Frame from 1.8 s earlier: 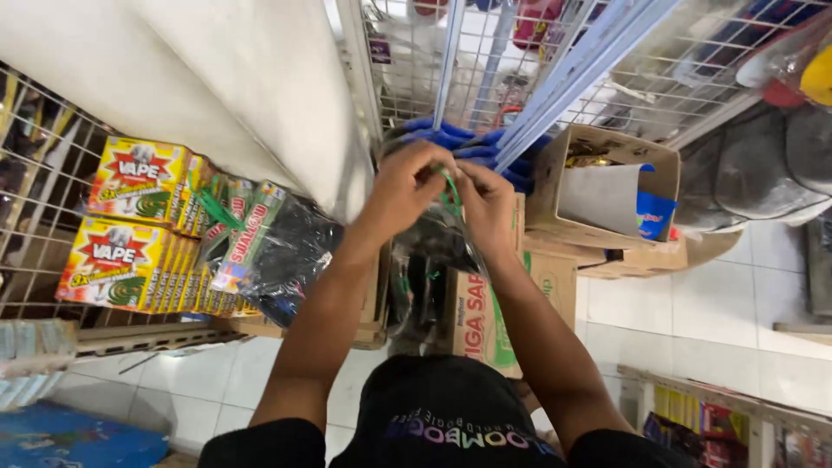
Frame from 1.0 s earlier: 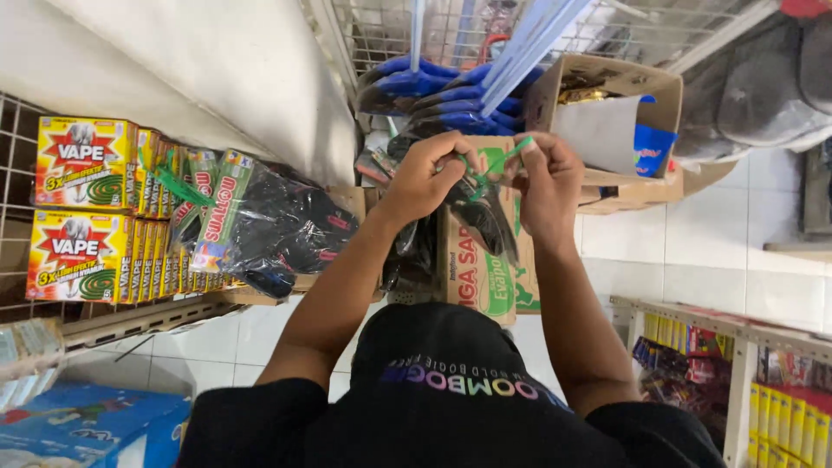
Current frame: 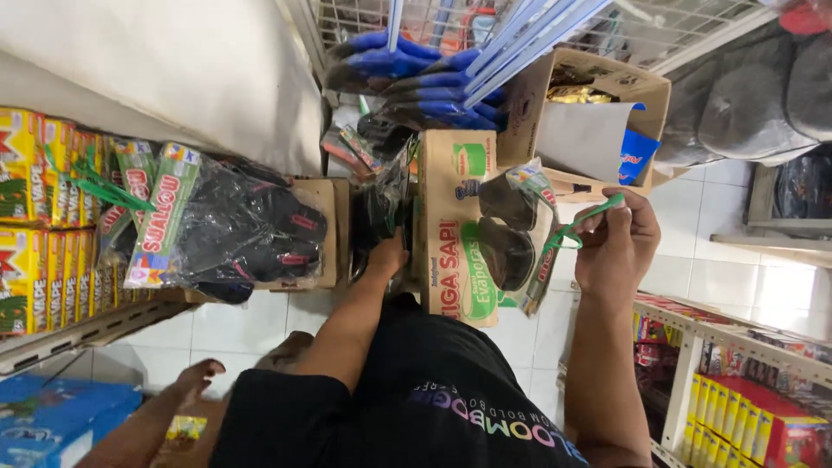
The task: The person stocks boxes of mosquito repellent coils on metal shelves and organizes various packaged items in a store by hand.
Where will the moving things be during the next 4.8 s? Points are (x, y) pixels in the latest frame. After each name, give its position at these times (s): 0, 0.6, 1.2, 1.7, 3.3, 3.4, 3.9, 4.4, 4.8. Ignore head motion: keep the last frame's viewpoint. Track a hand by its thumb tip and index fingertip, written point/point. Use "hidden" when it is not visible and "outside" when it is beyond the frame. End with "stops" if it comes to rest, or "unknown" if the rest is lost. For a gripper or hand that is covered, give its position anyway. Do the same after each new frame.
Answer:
bagged black sandals with green loop: (516, 234) (516, 223) (506, 255) (492, 282) hidden hidden hidden outside hidden
black sandals in clear plastic: (380, 214) (380, 214) (380, 214) (380, 214) (380, 214) (380, 214) (380, 214) (380, 214) (370, 240)
left hand: (403, 253)/(396, 224) (406, 203)/(400, 194) (368, 260)/(367, 251) (362, 283)/(363, 259) unknown
right hand: (618, 202)/(608, 195) (622, 221)/(613, 215) (612, 248)/(605, 244) (606, 281)/(597, 275) unknown

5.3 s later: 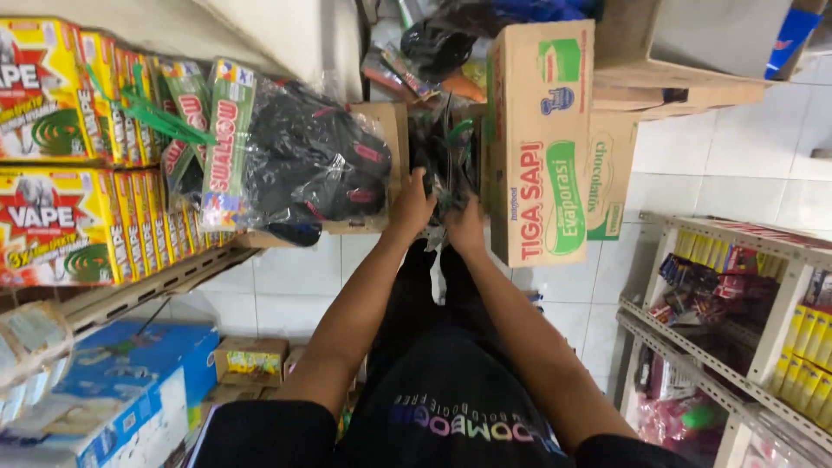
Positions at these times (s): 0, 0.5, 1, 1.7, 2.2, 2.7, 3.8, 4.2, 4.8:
black sandals in clear plastic: (439, 169) (445, 169) (437, 180) (447, 262) (491, 277) (509, 279) hidden hidden hidden
left hand: (432, 199)/(421, 177) (439, 217)/(434, 205) (436, 231)/(443, 218) (461, 188)/(461, 170) (548, 304)/(541, 273) (572, 301)/(558, 266) unknown
right hand: (449, 215)/(468, 195) (445, 217)/(445, 210) (442, 230)/(437, 214) (483, 257)/(472, 242) (526, 277)/(523, 272) (561, 275)/(565, 269) unknown

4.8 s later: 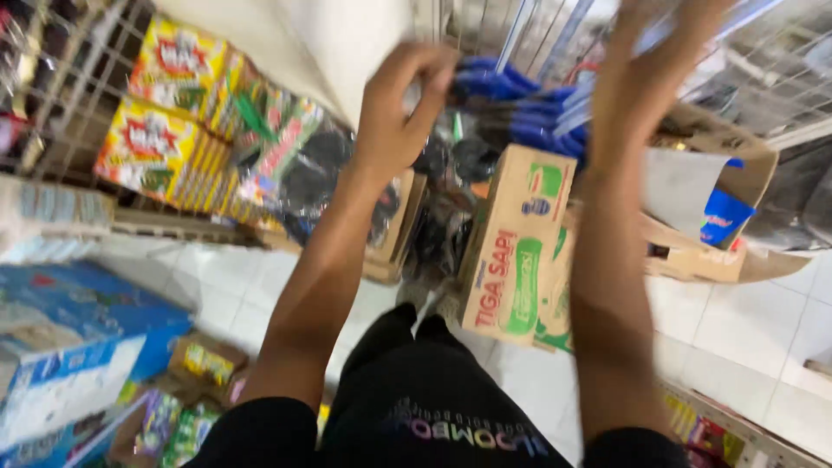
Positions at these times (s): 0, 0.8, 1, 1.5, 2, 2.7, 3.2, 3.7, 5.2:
Swallow sandal pack with red logos: (306, 169) (266, 194) (263, 187) (242, 201) (248, 269) (502, 82) outside outside hidden
Swallow sandal pack with green tie: (261, 136) (261, 136) (261, 136) (261, 136) (261, 136) (261, 136) (261, 136) (261, 136) (277, 157)
left hand: (424, 112)/(428, 101) (268, 165)/(257, 146) (271, 145)/(273, 124) (293, 163)/(289, 153) (362, 213)/(353, 197) outside outside unknown
right hand: (615, 44)/(610, 35) (367, 231)/(368, 223) (338, 221)/(339, 213) (333, 219)/(334, 210) (360, 209)/(358, 192) outside unknown

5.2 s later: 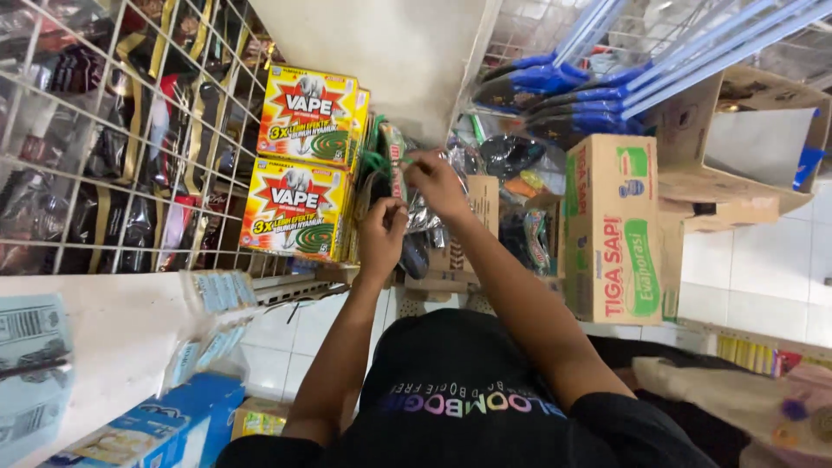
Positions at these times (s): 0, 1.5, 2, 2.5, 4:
Swallow sandal pack with green tie: (419, 189) (692, 9) hidden hidden hidden
bagged black and blue sandals: (413, 254) (413, 254) (413, 254) (413, 254) (420, 213)
left hand: (403, 210)/(403, 205) outside outside outside (422, 167)/(419, 161)
right hand: (406, 166)/(402, 163) outside unknown

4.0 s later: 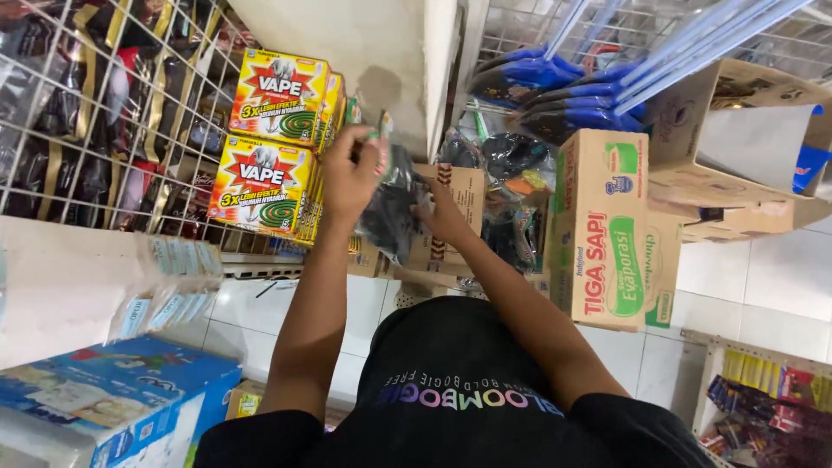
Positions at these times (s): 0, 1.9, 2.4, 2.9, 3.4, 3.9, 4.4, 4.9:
bagged black and blue sandals: (390, 198) hidden hidden outside stops
sandal pack with green header card: hidden hidden (454, 177) (395, 167) (381, 191) (382, 184) (380, 181) (374, 188)

